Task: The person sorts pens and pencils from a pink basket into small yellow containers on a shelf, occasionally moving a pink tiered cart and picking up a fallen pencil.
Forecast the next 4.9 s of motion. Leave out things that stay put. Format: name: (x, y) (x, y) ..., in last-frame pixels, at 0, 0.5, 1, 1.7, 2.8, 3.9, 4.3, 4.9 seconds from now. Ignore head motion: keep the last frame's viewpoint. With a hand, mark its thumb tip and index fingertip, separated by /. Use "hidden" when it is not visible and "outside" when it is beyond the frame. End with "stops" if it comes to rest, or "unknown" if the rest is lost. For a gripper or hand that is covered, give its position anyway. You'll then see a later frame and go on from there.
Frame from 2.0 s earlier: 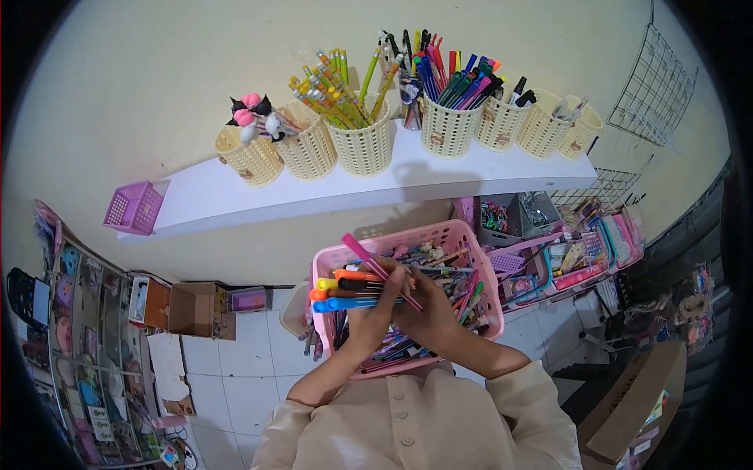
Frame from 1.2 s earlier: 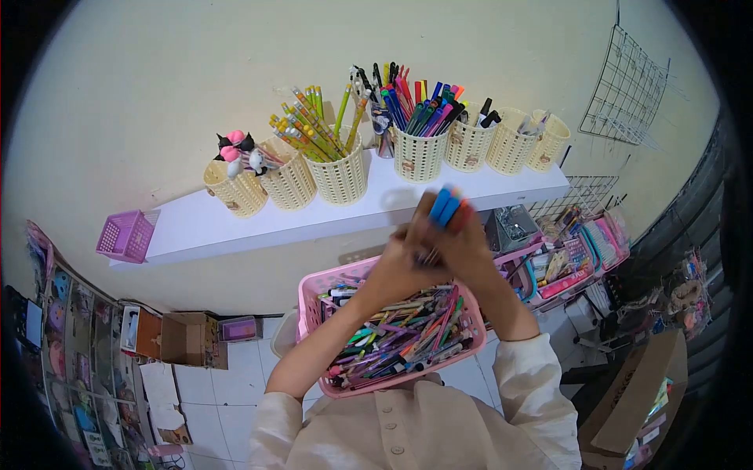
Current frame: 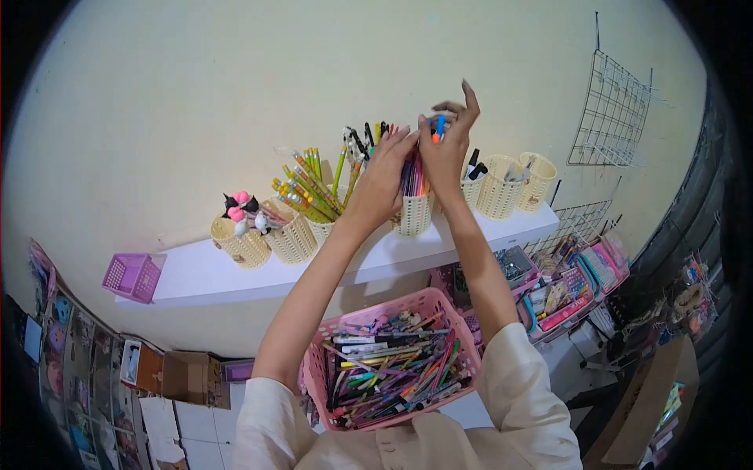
bunch of pens with cartoon toppers: hidden hidden hidden hidden (331, 345) (318, 340) stops
left hand: (402, 172)/(412, 134) (395, 225)/(413, 208) (375, 365)/(381, 358) (382, 382)/(381, 372) (322, 335)/(333, 334) (317, 318)/(331, 327) (298, 316)/(312, 322) (306, 314)/(313, 316)
right hand: (427, 119)/(456, 90) (405, 141)/(409, 131) (447, 332)/(437, 319) (465, 340)/(466, 334) (373, 359)/(371, 345) (367, 403)/(359, 394) (356, 417)/(354, 403) (397, 368)/(395, 358)

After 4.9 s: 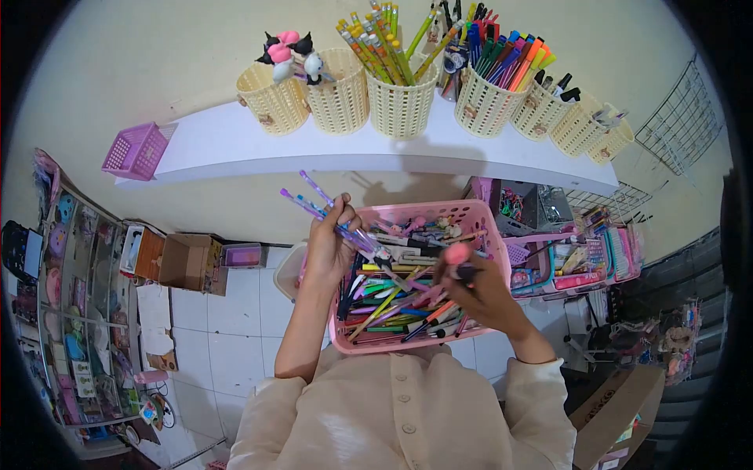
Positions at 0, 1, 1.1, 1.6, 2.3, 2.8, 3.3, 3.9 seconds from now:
bunch of pens with cartoon toppers: (344, 229) (405, 233) (436, 232) (512, 154) outside (326, 14) (322, 52) (322, 52)
left hand: (340, 196)/(348, 200) (363, 181)/(389, 203) (392, 178)/(418, 201) (426, 128)/(482, 135) (336, 55)/(246, 38) (317, 35)/(276, 10) (329, 25)/(281, 4) (414, 238)/(426, 225)
right hand: (443, 287)/(443, 275) (446, 274)/(469, 228) (446, 274)/(472, 230) (538, 141)/(546, 137) outside outside outside (444, 264)/(439, 250)

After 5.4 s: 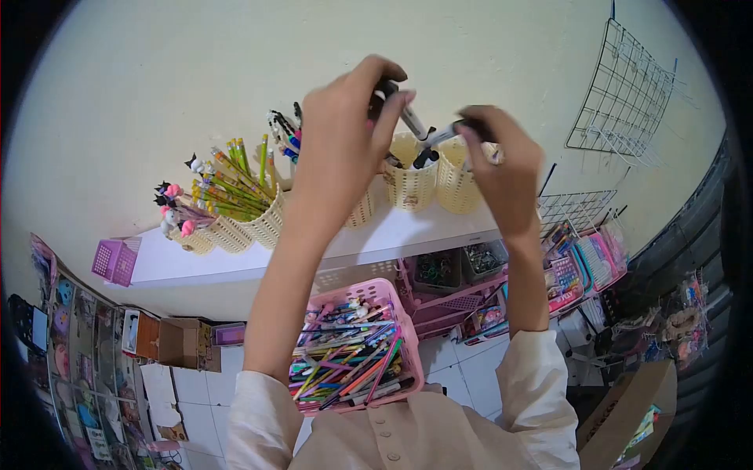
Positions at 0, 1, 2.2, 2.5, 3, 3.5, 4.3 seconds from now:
white marker with black cap: (402, 108) (405, 142) stops
white marker with black cap: (453, 132) (422, 147) stops
bunch of pastel pens with grey toppers: hidden hidden (254, 352) (244, 358) (272, 336) (269, 326) (244, 349)
left hand: (404, 98)/(391, 83) (295, 316)/(300, 305) (244, 340)/(252, 337) (217, 346)/(225, 346) (284, 349)/(270, 324) (277, 324)/(287, 325) (243, 338)/(253, 328)
right hand: (472, 137)/(471, 116) (382, 323)/(372, 314) (272, 326)/(269, 317) (303, 366)/(295, 342) (304, 345)/(279, 326) (275, 317)/(268, 300) (300, 337)/(289, 328)

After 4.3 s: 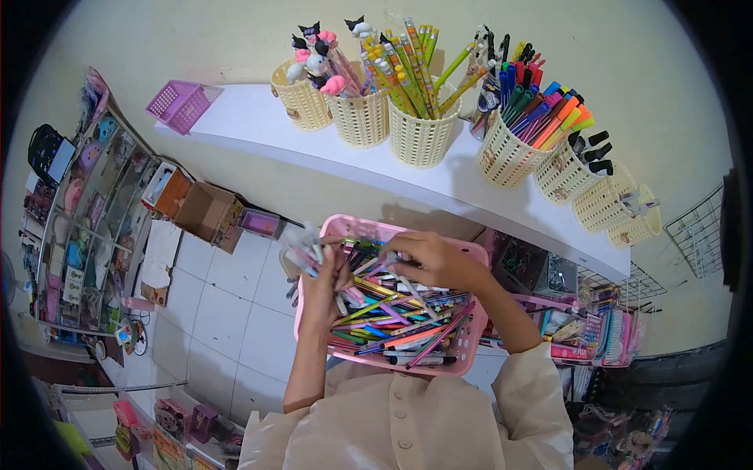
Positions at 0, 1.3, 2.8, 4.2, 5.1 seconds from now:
bunch of pastel pens with grey toppers: (315, 258) (404, 264) (622, 181) stops
left hand: (327, 247)/(338, 239) (407, 255)/(413, 253) (673, 176)/(670, 142) (407, 275)/(411, 260) (440, 239)/(443, 218)
right hand: (394, 273)/(385, 258) (447, 316)/(446, 294) (607, 315)/(610, 303) (443, 278)/(449, 257) (471, 249)/(453, 221)

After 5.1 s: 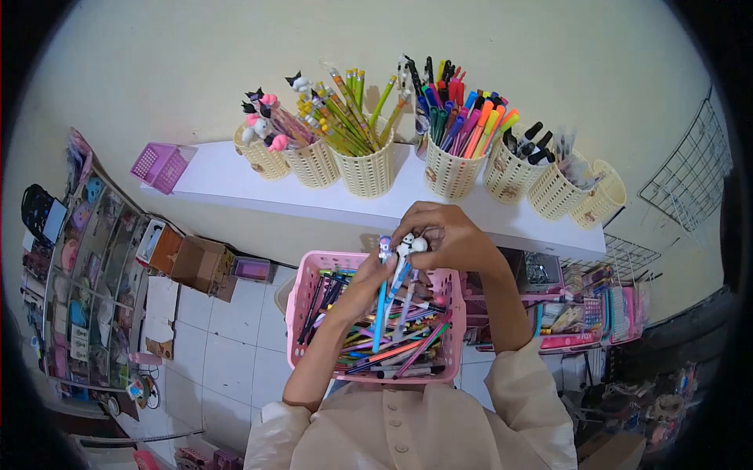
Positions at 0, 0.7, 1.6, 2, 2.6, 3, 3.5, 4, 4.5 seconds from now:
blue patterned pen with white topper: (407, 268) (471, 227) (286, 120) hidden hidden hidden hidden hidden hidden
pale purple patterned pen: (407, 303) (363, 289) (341, 273) (333, 271) (390, 262) (633, 169) (596, 183) stops
blue pen with purple topper: (381, 296) (352, 293) (341, 294) (335, 296) (368, 289) (398, 286) (274, 247) (171, 143) (224, 82)
white pen with panda topper: (395, 282) (353, 277) (335, 277) (324, 278) (367, 273) (403, 268) (241, 234) (132, 148) (205, 73)
left hand: (393, 257)/(397, 239) (354, 260)/(353, 256) (341, 260)/(311, 232) (328, 264)/(302, 238) (343, 254)/(310, 244) (387, 243)/(347, 215) (193, 251)/(246, 229) (69, 206)/(109, 140) (136, 70)/(184, 76)
right hand: (418, 261)/(397, 240) (510, 223)/(533, 188) (283, 108)/(279, 91) (328, 253)/(327, 214) (441, 286)/(446, 265) (660, 190)/(667, 173) (621, 162)/(616, 146) (659, 224)/(660, 197) (656, 272)/(662, 248)

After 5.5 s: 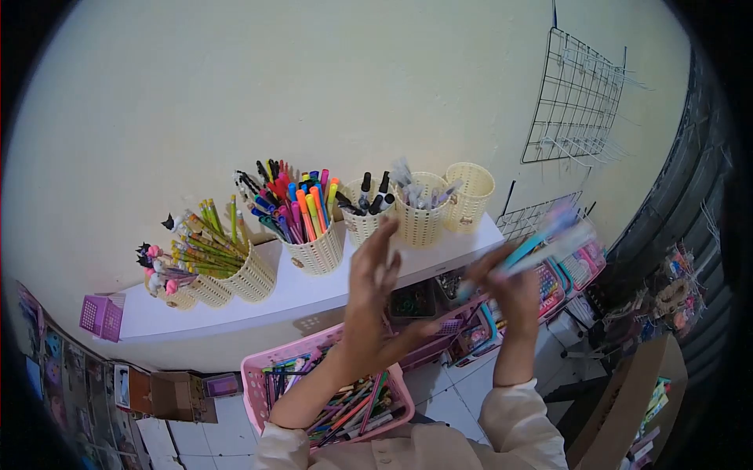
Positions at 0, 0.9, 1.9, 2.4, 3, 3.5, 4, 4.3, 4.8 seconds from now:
blue pen with purple topper: (524, 247) (445, 164) stops
white pen with panda topper: (544, 253) (473, 156) (455, 154) stops
white marker with black cap: (336, 367) (336, 367) (346, 354) (412, 251) (346, 205) hidden hidden hidden hidden
pink pen with pink topper: hidden hidden hidden (327, 373) (327, 373) (327, 373) (260, 355) (205, 362) (215, 364)
left hand: (439, 326)/(391, 245) (299, 331)/(277, 312) (332, 366)/(331, 354) (321, 345)/(309, 322) (328, 402)/(323, 392) (320, 386)/(317, 379) (277, 382)/(276, 373) (237, 375)/(243, 373) (239, 371)/(230, 358)
right hand: (496, 268)/(487, 259) (458, 130)/(453, 139) (464, 228)/(467, 207) (403, 263)/(441, 227) (357, 208)/(353, 188) (361, 344)/(347, 334) (349, 366)/(336, 355) (349, 365)/(348, 362) (351, 381)/(352, 376)

